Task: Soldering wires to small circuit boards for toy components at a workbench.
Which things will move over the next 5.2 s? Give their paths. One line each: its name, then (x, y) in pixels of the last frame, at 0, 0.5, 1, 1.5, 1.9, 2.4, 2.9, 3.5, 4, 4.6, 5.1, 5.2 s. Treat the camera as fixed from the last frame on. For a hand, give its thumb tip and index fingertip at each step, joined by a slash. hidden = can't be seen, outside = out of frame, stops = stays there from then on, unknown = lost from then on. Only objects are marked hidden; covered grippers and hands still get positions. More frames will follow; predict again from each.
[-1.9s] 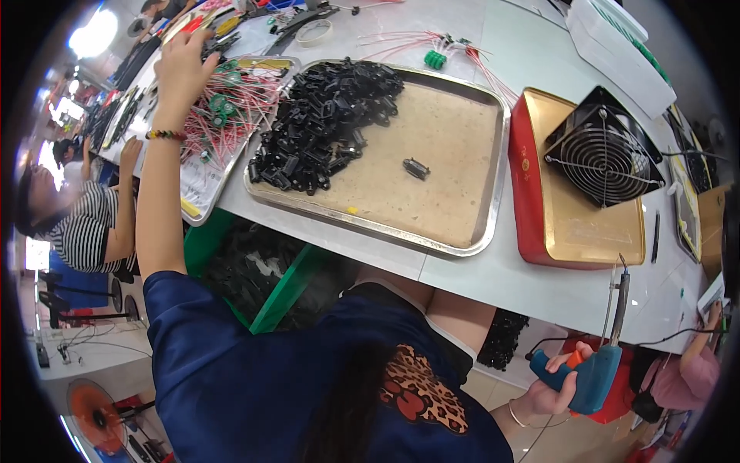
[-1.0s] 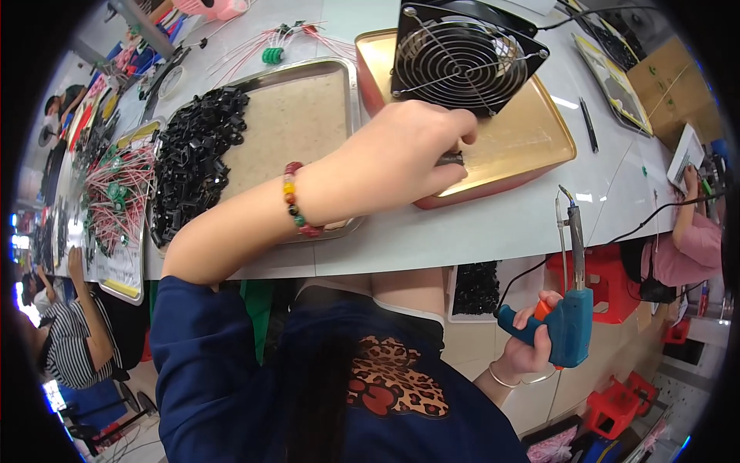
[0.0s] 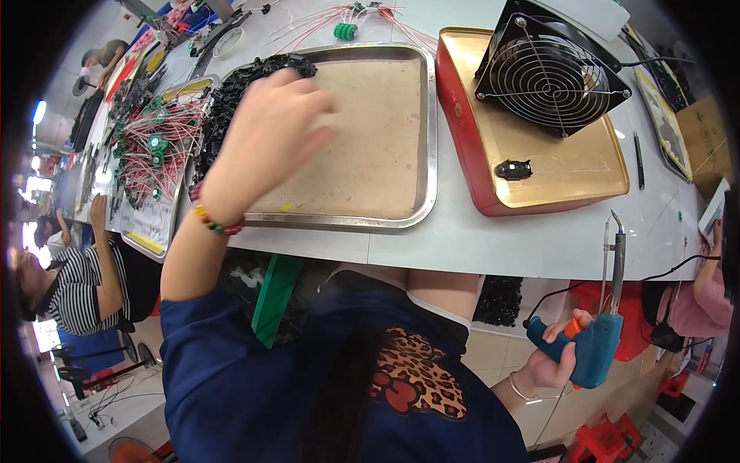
black plastic battery holder: hidden hidden (331, 117) (382, 154) (381, 168) (555, 161) stops
green circuit board with wires and round disc: hidden hidden hidden hidden hidden hidden hidden hidden hidden outside (408, 170) (408, 170)
left hand: (328, 128)/(329, 113) (302, 120)/(311, 112) (333, 130)/(331, 115) (371, 163)/(377, 144) (364, 174)/(375, 159) (543, 161)/(543, 146) (542, 165)/(539, 153) (333, 15)/outside (333, 39)/(346, 26) outside (342, 165)/(354, 152) (379, 175)/(383, 152)

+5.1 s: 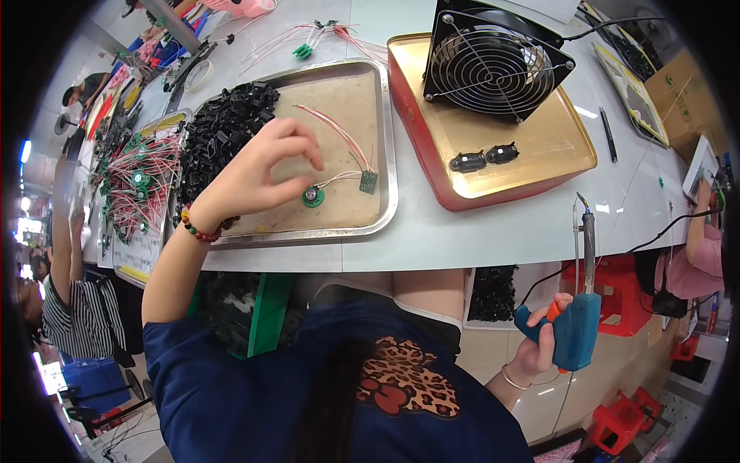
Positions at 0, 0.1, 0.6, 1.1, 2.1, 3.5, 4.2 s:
teal soldering gun: (577, 326) (576, 329) (575, 329) (574, 328) (564, 323) (534, 315) (524, 312)
green circuit board with wires and round disc: (368, 181) (368, 181) (355, 172) (362, 127) (435, 139) stops
left hand: (308, 183)/(317, 170) (342, 189)/(343, 166) (356, 183)/(351, 165) (376, 123)/(370, 141) (454, 150)/(442, 156) (459, 144)/(444, 159) (456, 145)/(436, 159)
right hand: (546, 326)/(564, 297) (546, 327)/(564, 299) (546, 328)/(564, 300) (546, 328)/(564, 301) (528, 328)/(545, 290) (492, 312)/(500, 305) (480, 315)/(493, 281)

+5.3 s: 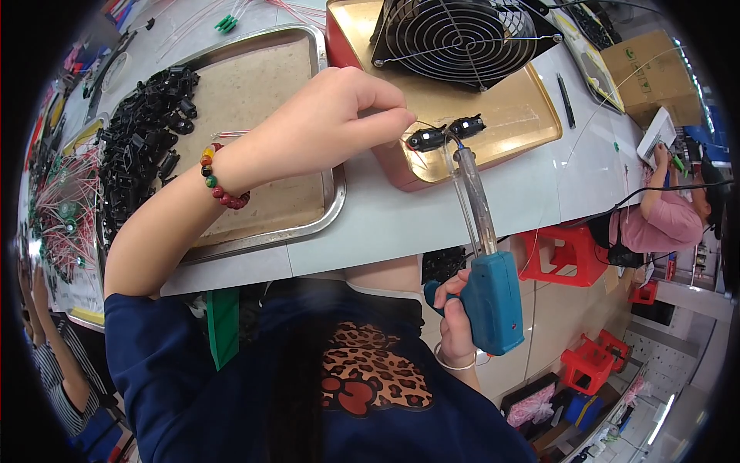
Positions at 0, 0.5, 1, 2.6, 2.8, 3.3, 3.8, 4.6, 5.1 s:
teal soldering gun: (493, 295) (503, 302) (509, 305) (504, 291) (505, 291) (509, 288) (519, 288) (506, 292) (505, 293)
green circuit board with wires and round disc: (379, 113) (380, 113) (381, 113) (370, 112) (370, 117) (370, 121) (369, 119) (371, 124) (370, 126)
left hand: (406, 118)/(375, 133) (404, 119)/(376, 133) (407, 119)/(378, 130) (391, 122)/(382, 112) (389, 125)/(381, 114) (391, 131)/(383, 120) (386, 129)/(380, 119) (390, 132)/(381, 124) (391, 134)/(382, 125)
right hand: (446, 300)/(461, 267) (456, 308)/(469, 261) (463, 311)/(474, 265) (459, 290)/(468, 278) (460, 293)/(468, 280) (465, 302)/(480, 261) (478, 308)/(483, 258) (465, 297)/(468, 278) (463, 297)/(467, 274)

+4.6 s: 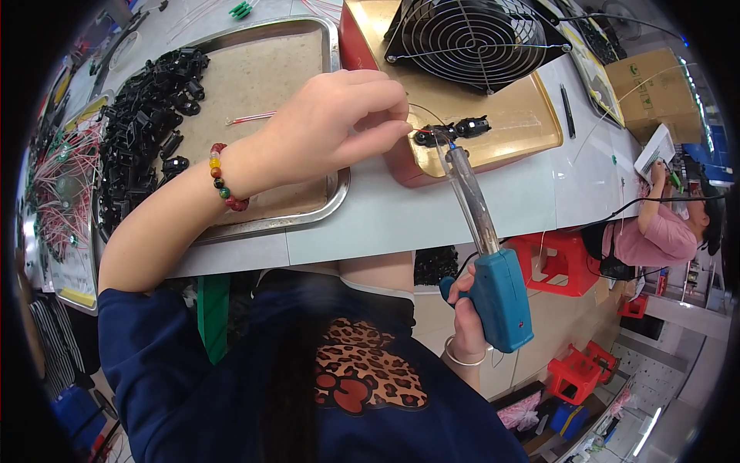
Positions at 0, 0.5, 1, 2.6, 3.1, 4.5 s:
right hand: (460, 296)/(463, 278) (459, 295)/(463, 273) (462, 302)/(474, 265) (464, 302)/(470, 271) (469, 308)/(486, 258) (473, 293)/(477, 272)

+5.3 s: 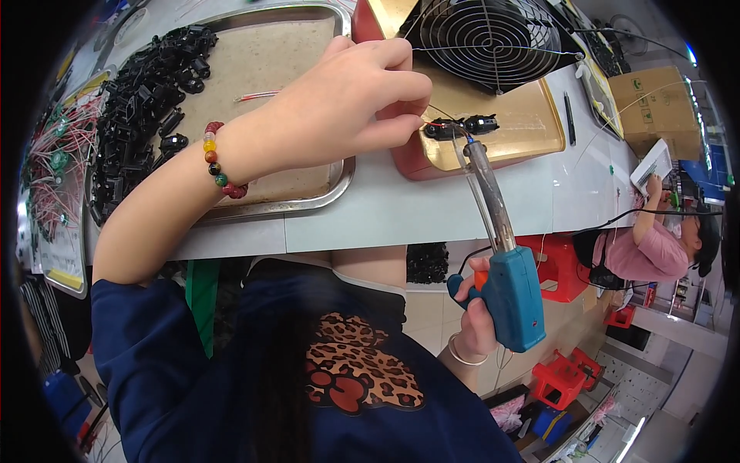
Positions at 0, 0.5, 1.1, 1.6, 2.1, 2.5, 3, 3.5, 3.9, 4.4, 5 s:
teal soldering gun: (513, 292) (520, 297) (521, 297) (525, 299) (524, 292) (532, 284) (530, 294) (527, 304) (524, 298) (522, 306) (522, 304)
black plastic battery holder: (443, 130) (443, 130) (443, 130) (447, 130) outside hidden hidden hidden hidden hidden hidden
green circuit board with wires and round disc: (395, 110) (395, 109) (394, 109) (391, 104) outside hidden hidden hidden hidden hidden hidden
green circuit board with wires and round disc: hidden hidden hidden hidden hidden hidden hidden outside (326, 64) (317, 135) (412, 73)
left hand: (406, 120)/(403, 109) (406, 121)/(402, 108) (405, 121)/(400, 107) (393, 123)/(380, 94) outside unknown
right hand: (474, 303)/(492, 258) (479, 305)/(497, 256) (479, 304)/(498, 257) (487, 304)/(508, 262) (491, 299)/(511, 260) (498, 290)/(514, 249) (496, 299)/(517, 263) (497, 308)/(516, 275) (492, 301)/(511, 266) stops

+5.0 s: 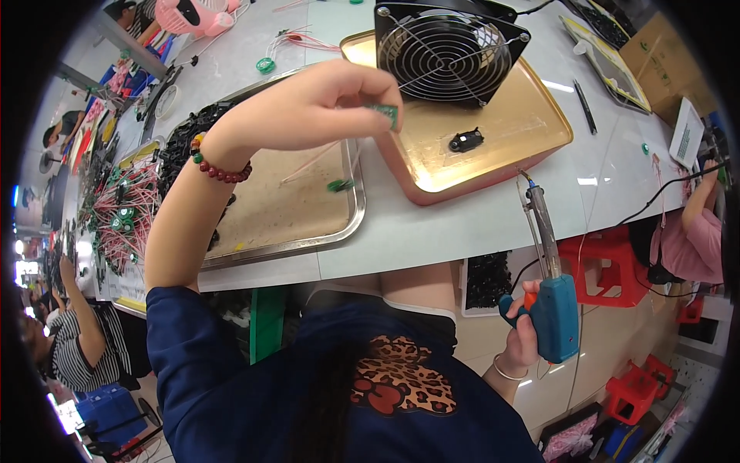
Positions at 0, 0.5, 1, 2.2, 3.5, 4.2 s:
teal soldering gun: (555, 314) (554, 315) (549, 306) (554, 293) (552, 281) (551, 280)
green circuit board with wires and round disc: (385, 115) (413, 112) (421, 122) (421, 116) (426, 127) (425, 125)
left hand: (380, 126)/(384, 129) (417, 127)/(407, 120) (441, 138)/(442, 146) (444, 130)/(428, 133) (446, 136)/(423, 145) (444, 135)/(420, 147)
right hand: (522, 318)/(539, 280) (521, 320)/(538, 282) (515, 309)/(522, 278) (518, 301)/(536, 260) (511, 291)/(530, 256) (512, 291)/(527, 255)

